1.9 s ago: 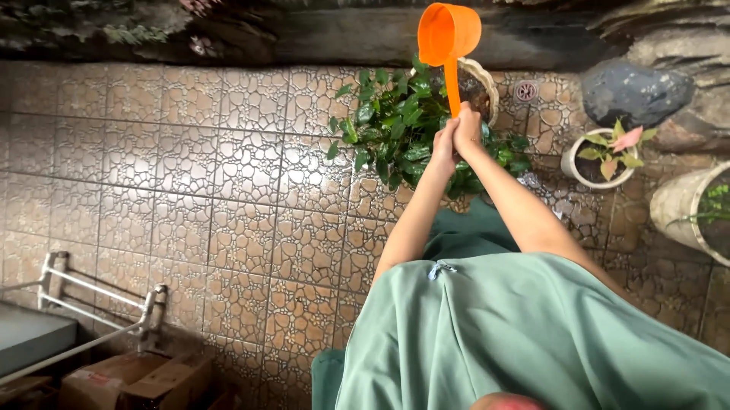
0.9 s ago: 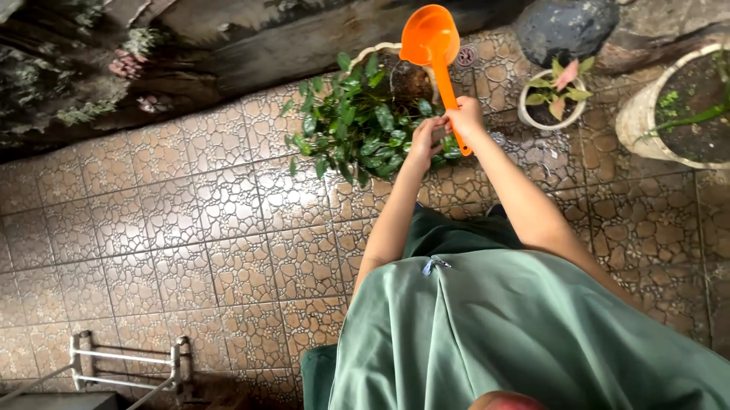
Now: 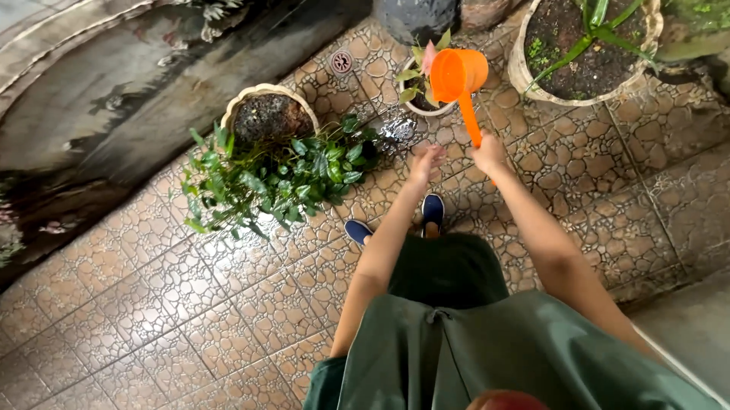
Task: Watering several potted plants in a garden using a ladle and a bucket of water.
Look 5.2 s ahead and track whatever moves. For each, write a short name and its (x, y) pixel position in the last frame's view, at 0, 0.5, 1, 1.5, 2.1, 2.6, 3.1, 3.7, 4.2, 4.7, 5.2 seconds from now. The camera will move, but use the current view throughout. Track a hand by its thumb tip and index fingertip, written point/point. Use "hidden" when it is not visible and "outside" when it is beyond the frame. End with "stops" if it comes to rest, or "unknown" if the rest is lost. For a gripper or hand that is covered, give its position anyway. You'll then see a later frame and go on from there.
orange plastic ladle: (462, 91) (541, 39) (590, 23) (597, 15) (637, 42) (726, 18) outside outside outside (705, 9) (580, 3)
left hand: (436, 147)/(439, 145) (536, 131)/(531, 128) (576, 116)/(572, 117) (581, 110)/(578, 110) (602, 109)/(599, 105) (656, 107)/(649, 103) (699, 103)/(689, 99) (708, 111)/(702, 107) (699, 108)/(688, 101) (647, 96)/(640, 95) (564, 77)/(557, 84)
right hand: (472, 146)/(475, 137) (557, 98)/(541, 114) (597, 94)/(590, 100) (599, 96)/(604, 86) (617, 102)/(617, 97) (666, 99)/(675, 88) outside/(714, 92) outside (721, 99)/(726, 93) (652, 82)/(656, 81) (553, 70)/(553, 74)

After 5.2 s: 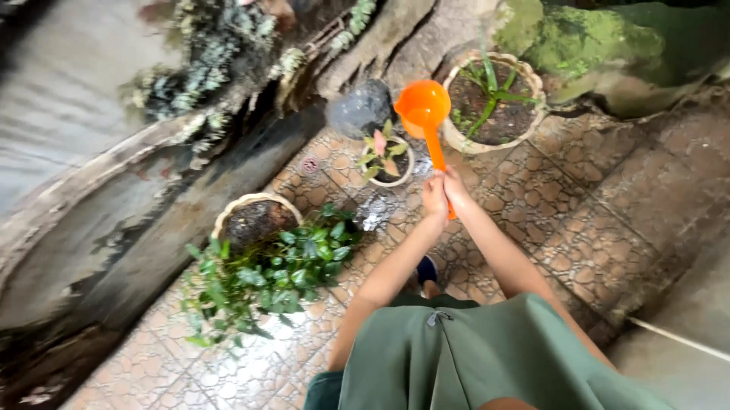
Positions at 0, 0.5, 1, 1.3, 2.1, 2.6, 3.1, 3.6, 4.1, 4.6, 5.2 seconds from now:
orange plastic ladle: (429, 125) (416, 167) (517, 249) (574, 300) (560, 381) (563, 382) (590, 392) (601, 376) (612, 360) (620, 319) (655, 284)
left hand: (439, 174)/(441, 178) (415, 218)/(418, 224) (497, 285)/(500, 294) (540, 331)/(546, 339) (524, 387)/(520, 393) (526, 385)/(521, 388) (552, 390)/(547, 398) (561, 378)/(553, 386) (574, 363)/(567, 372) (584, 329)/(577, 337) (626, 300)/(619, 310)
right hand: (436, 170)/(437, 172) (415, 214)/(413, 214) (498, 288)/(495, 290) (548, 338)/(542, 336) (528, 396)/(524, 389) (531, 395)/(526, 389) (557, 408)/(550, 402) (568, 394)/(562, 386) (579, 379)/(574, 374) (593, 339)/(584, 339) (633, 304)/(623, 306)

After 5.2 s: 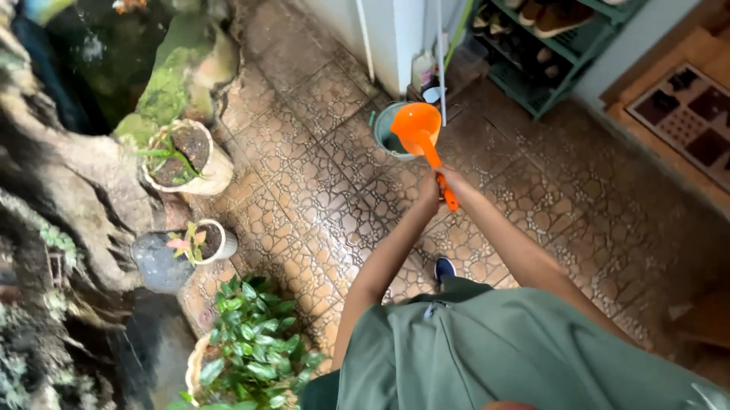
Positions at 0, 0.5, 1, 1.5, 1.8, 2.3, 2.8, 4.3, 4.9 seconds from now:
orange plastic ladle: (423, 141) (371, 109) (323, 58) outside outside outside outside outside (335, 4)
left hand: (433, 165)/(440, 172) (388, 136)/(392, 145) (341, 76)/(345, 85) (342, 30)/(346, 33) (347, 21)/(350, 21) (346, 13)/(352, 16) (356, 34)/(357, 31) (337, 36)/(339, 37) (338, 40)/(340, 41)
right hand: (435, 162)/(436, 169) (384, 128)/(388, 137) (334, 72)/(336, 81) (328, 21)/(330, 27) (333, 8)/(337, 16) (340, 2)/(348, 5) outside outside outside

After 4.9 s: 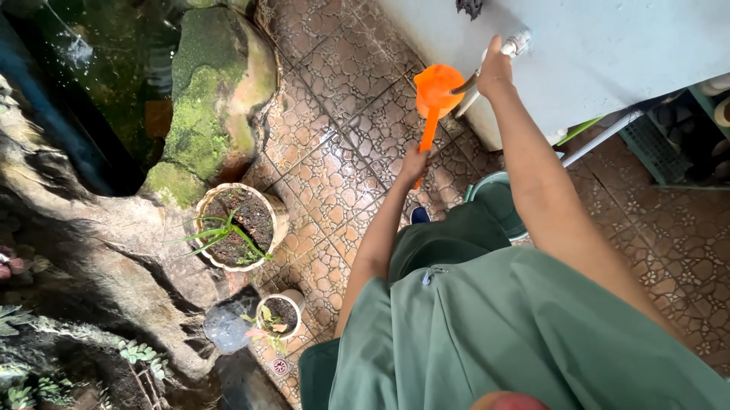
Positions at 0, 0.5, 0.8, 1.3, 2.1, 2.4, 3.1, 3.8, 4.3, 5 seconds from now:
orange plastic ladle: (435, 108) (435, 112) (431, 112) (425, 117) (439, 165) (426, 165) (404, 171) (300, 256) (253, 326) (226, 295)
white tap handle with blue cap: (493, 54) (498, 57) (496, 54) (491, 60) (545, 152) (543, 156) (550, 152) hidden hidden hidden
left hand: (430, 150)/(430, 147) (431, 153)/(430, 151) (428, 153)/(428, 150) (427, 158)/(426, 156) (443, 205)/(441, 201) (437, 207)/(436, 204) (414, 215)/(420, 213) (329, 276)/(337, 276) (286, 357)/(293, 352) (272, 326)/(276, 320)
right hand: (481, 73)/(497, 39) (489, 76)/(507, 41) (487, 72)/(505, 38) (482, 74)/(502, 42) (537, 126)/(553, 142) (533, 132)/(552, 150) (408, 199)/(408, 206) (325, 288)/(323, 287) (281, 339)/(279, 337) (255, 300)/(257, 299)

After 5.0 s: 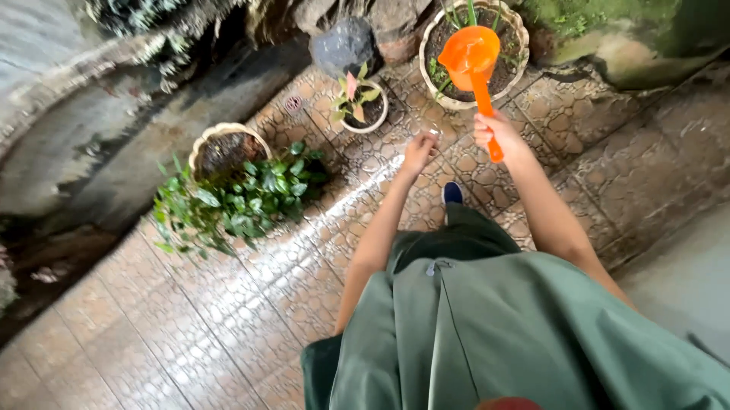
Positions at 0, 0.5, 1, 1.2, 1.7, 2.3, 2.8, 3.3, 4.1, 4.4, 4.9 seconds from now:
orange plastic ladle: (476, 77) (419, 67) (320, 123) (283, 163) (201, 263) (161, 318) (120, 362) (108, 384) (97, 395) (98, 394) (104, 379)
left hand: (434, 135)/(437, 136) (448, 102)/(451, 102) (375, 123)/(363, 128) (332, 161)/(324, 163) (251, 245)/(247, 246) (196, 286)/(195, 289) (157, 319)/(159, 322) (145, 343)/(150, 346) (134, 354)/(139, 356) (137, 351)/(143, 353) (141, 342)/(145, 343)
right hand: (479, 113)/(479, 114) (452, 102)/(449, 101) (358, 144)/(359, 143) (319, 180)/(320, 178) (242, 267)/(242, 264) (194, 303)/(194, 304) (152, 340)/(154, 340) (139, 365)/(141, 365) (129, 377)/(133, 376) (129, 377)/(133, 375) (134, 364)/(138, 363)

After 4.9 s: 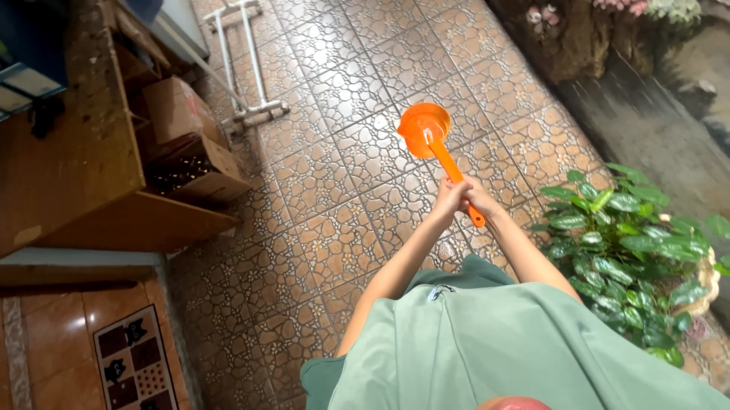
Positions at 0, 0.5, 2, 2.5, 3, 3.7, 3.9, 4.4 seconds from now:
orange plastic ladle: (435, 145) (478, 150) outside outside outside outside outside (711, 310)
left hand: (468, 183)/(461, 178) (501, 204)/(495, 194) (666, 357)/(667, 352) (671, 355)/(672, 349) (677, 355)/(677, 350) (648, 324)/(647, 321) (637, 314)/(638, 311) (621, 297)/(622, 295)
right hand: (450, 184)/(447, 182) (482, 199)/(481, 195) (673, 363)/(687, 368) (694, 360)/(709, 364) (692, 358)/(710, 362) (697, 341)/(713, 345) (681, 335)/(695, 340) (648, 319)/(657, 326)

